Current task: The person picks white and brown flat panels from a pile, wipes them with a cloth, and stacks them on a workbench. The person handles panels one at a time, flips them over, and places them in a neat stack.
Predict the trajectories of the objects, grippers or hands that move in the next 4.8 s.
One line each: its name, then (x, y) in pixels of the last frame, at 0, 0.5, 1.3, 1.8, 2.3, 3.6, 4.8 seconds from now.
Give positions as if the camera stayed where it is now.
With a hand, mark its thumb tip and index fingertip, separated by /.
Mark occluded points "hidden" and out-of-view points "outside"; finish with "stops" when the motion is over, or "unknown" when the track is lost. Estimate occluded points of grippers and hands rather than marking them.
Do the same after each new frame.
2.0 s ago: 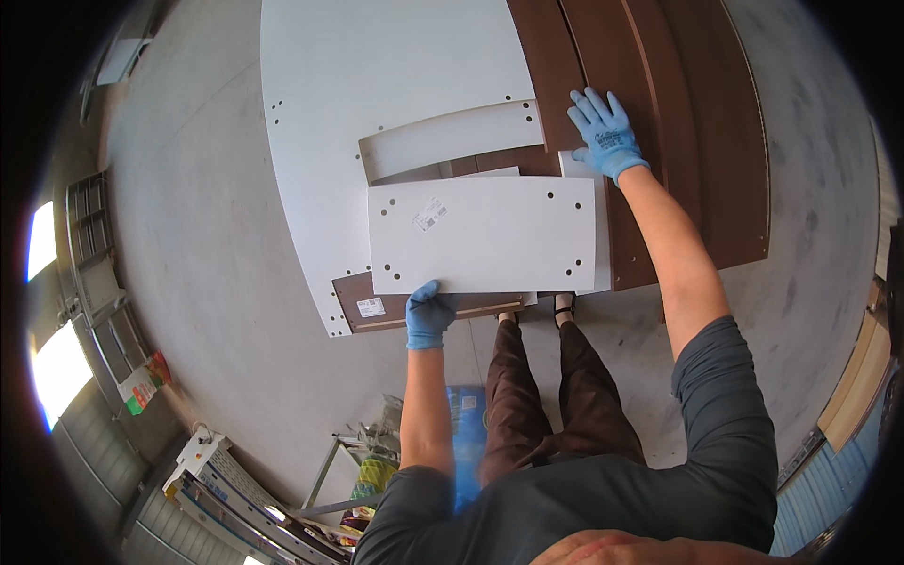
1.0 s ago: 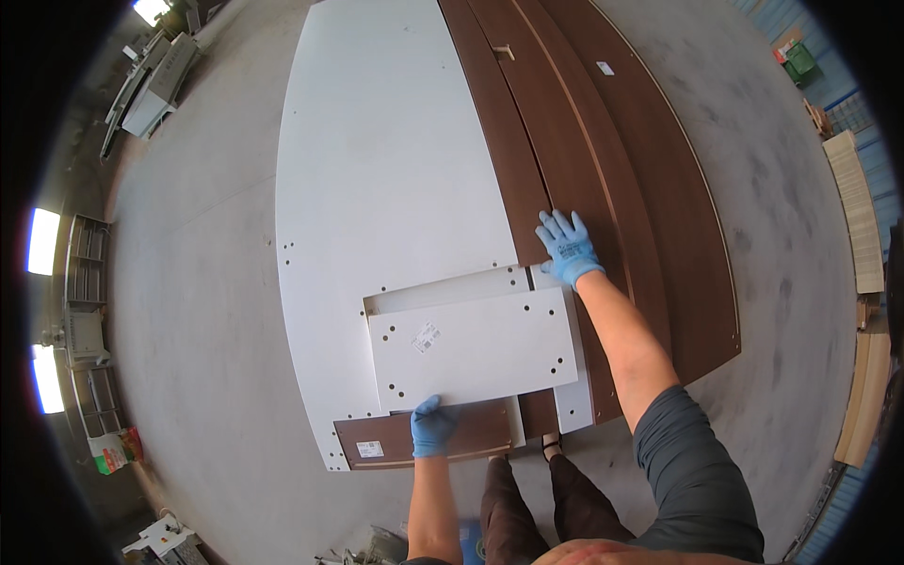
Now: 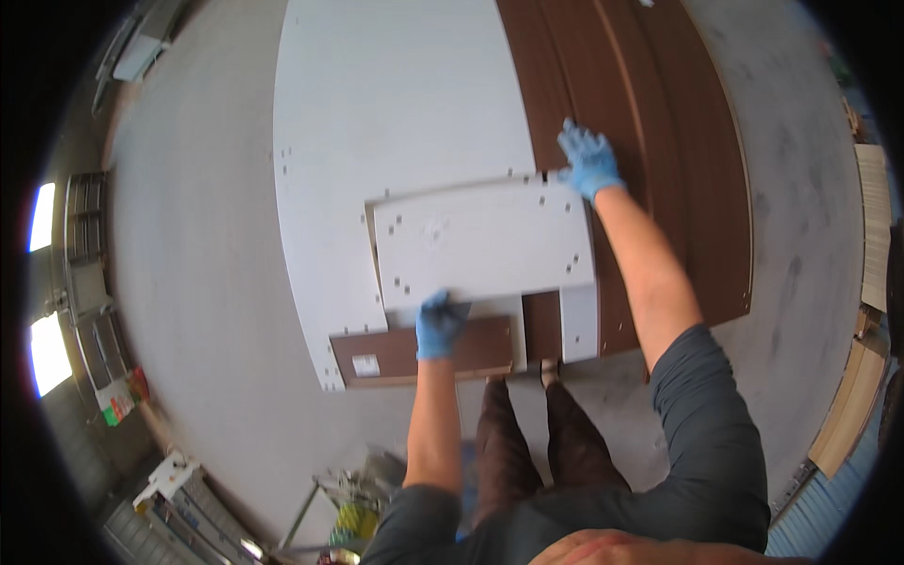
white rectangular panel with drilled holes: (483, 243) (476, 243) (476, 232) stops
left hand: (441, 293)/(448, 279) (440, 290)/(444, 270) (432, 309)/(421, 290) (449, 297)/(419, 266) (453, 291)/(415, 263) (459, 290)/(427, 260) (457, 291)/(427, 261)
right hand: (563, 175)/(563, 135) (567, 169)/(574, 134) (557, 212)/(575, 184) (552, 209)/(572, 182) (550, 207)/(569, 178) (564, 268)/(577, 244) (574, 272)/(578, 245)

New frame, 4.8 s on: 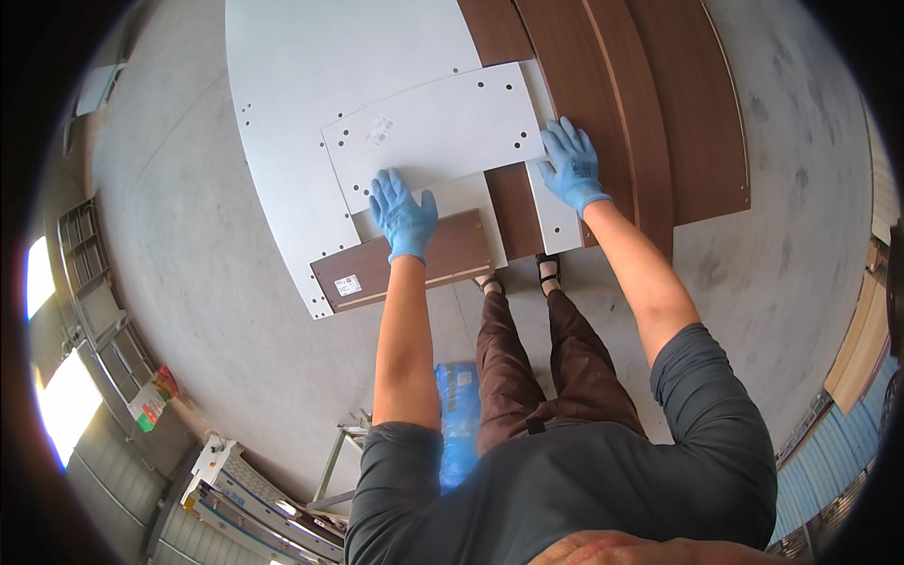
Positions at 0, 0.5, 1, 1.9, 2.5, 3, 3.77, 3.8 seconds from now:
left hand: (426, 195)/(391, 170) (474, 295)/(444, 265) (499, 331)/(480, 317) (450, 204)/(406, 185) (456, 207)/(410, 187) (449, 199)/(404, 179) stops
right hand: (544, 161)/(544, 133) (564, 241)/(560, 217) (555, 226)/(551, 200) (506, 157)/(502, 121) (508, 153)/(503, 118) (501, 145)/(495, 108) (497, 138)/(489, 101) (498, 138)/(489, 101)

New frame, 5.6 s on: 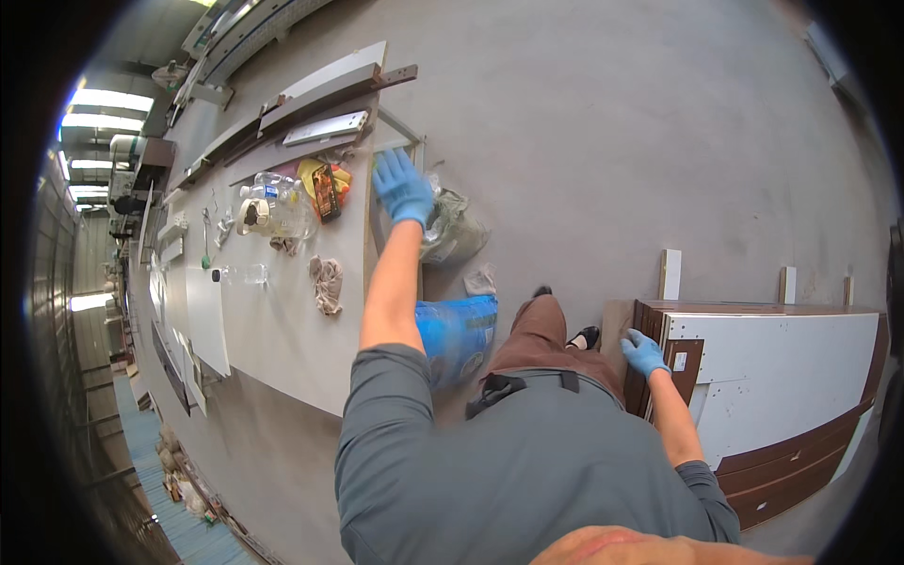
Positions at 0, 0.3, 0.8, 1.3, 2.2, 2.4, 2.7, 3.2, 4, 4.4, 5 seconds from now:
narrow white strip with drilled holes: (326, 127) (326, 127) (326, 123) (317, 98) (730, 460) (727, 457) (704, 458) (715, 430) (684, 438) (688, 432) (686, 427)
left hand: (429, 182)/(407, 156) (377, 136)/(358, 118) (356, 133)/(349, 128) (262, 99)/(258, 98) (716, 319)/(707, 323) (723, 353)/(719, 329) (648, 399)/(688, 391) (650, 366)/(653, 369) (665, 416)/(657, 415) (627, 406)/(619, 404) (670, 417)/(689, 405)
right hand: (624, 341)/(630, 331) (641, 333)/(650, 330) (564, 273)/(571, 272) (584, 288)/(593, 277) (712, 488)/(722, 492) (709, 474)/(722, 467) (693, 453)/(705, 448) (692, 448)/(682, 439) (665, 447)/(687, 441) (671, 438)/(690, 434) (658, 437)/(676, 435)

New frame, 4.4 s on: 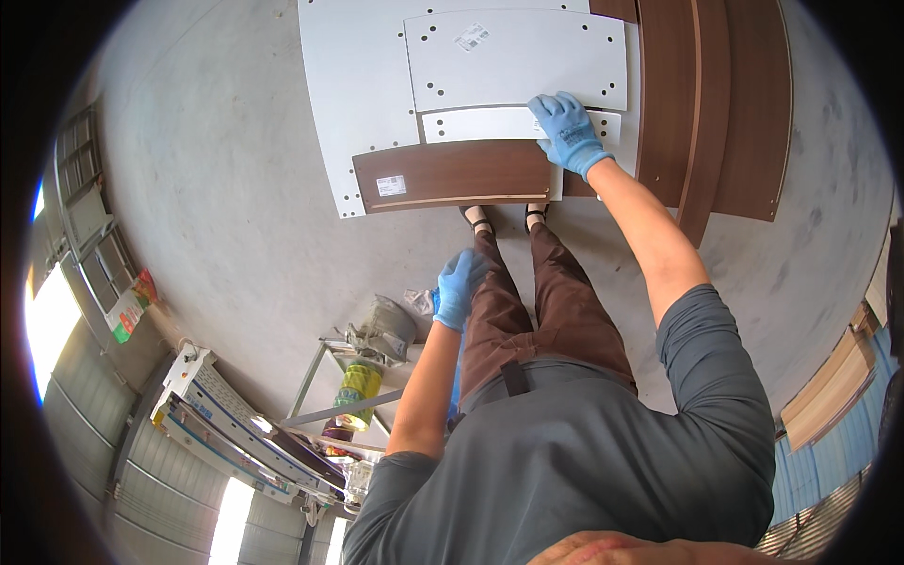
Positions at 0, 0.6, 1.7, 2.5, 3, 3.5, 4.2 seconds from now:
left hand: (468, 251)/(475, 250) (485, 176)/(460, 147) (491, 159)/(456, 127) (488, 155)/(452, 126) (496, 166)/(463, 135) (516, 242)/(495, 210) (484, 263)/(463, 236)
right hand: (545, 138)/(534, 106) (541, 165)/(539, 131) (552, 157)/(548, 124) (544, 158)/(539, 121) (576, 207)/(583, 178) (605, 262)/(616, 244) (602, 295)/(610, 279)

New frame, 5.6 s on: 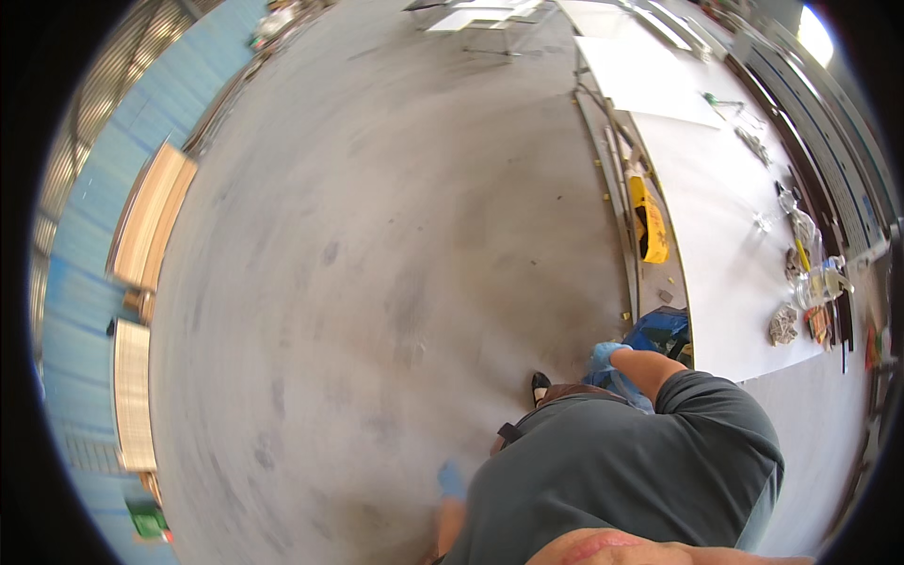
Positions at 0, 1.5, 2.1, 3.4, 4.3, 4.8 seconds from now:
left hand: (460, 469)/(459, 465) (458, 129)/(455, 137) (480, 40)/(479, 44) (507, 8)/(507, 13) (528, 1)/(528, 5) (535, 4)/(537, 10)
right hand: (590, 368)/(595, 363) (538, 68)/(543, 74) (542, 44)/(546, 52) (560, 8)/(563, 13) (562, 7)/(565, 10) outside

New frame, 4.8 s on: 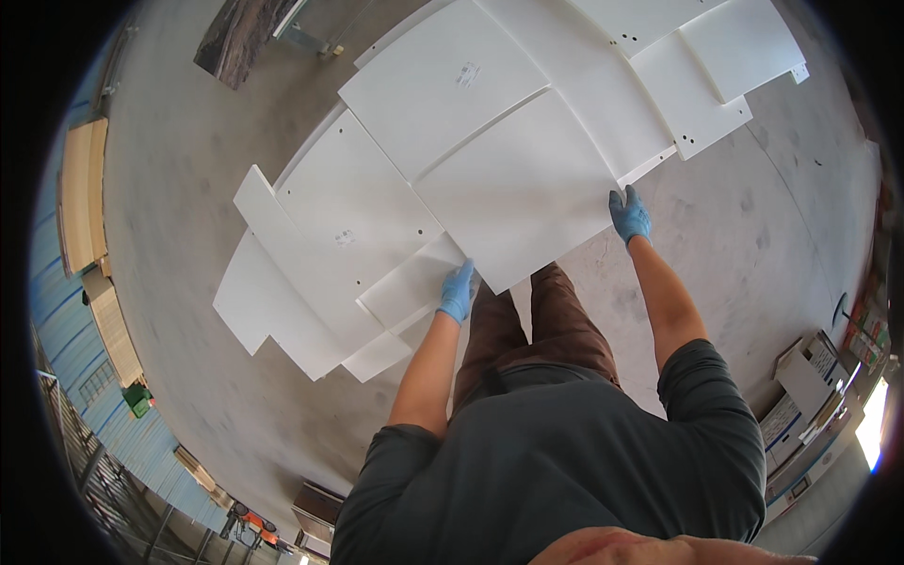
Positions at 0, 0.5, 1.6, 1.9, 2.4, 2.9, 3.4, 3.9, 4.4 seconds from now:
plain white square panel: (520, 188) (522, 206) (361, 213) (363, 233) (340, 264) (291, 406) (307, 511) (350, 558) (382, 560)
white square panel with label: (441, 89) (441, 89) (441, 89) (435, 88) (436, 73) (499, 131) (331, 367) (272, 452) (296, 486)
left hand: (470, 259)/(470, 265) (479, 255)/(479, 261) (384, 363)/(379, 338) (392, 383)/(393, 360) (398, 389)/(400, 364) (368, 452)/(357, 427) (372, 514)/(359, 497) (405, 549)/(398, 541) (414, 547)/(416, 539)
right hand: (611, 194)/(630, 186) (626, 206)/(633, 223) (439, 50)/(436, 30) (401, 53)/(412, 40) (417, 35)/(442, 23) (518, 27)/(551, 27) (277, 271)/(289, 238) (240, 429)/(224, 415) (283, 491)/(269, 481)

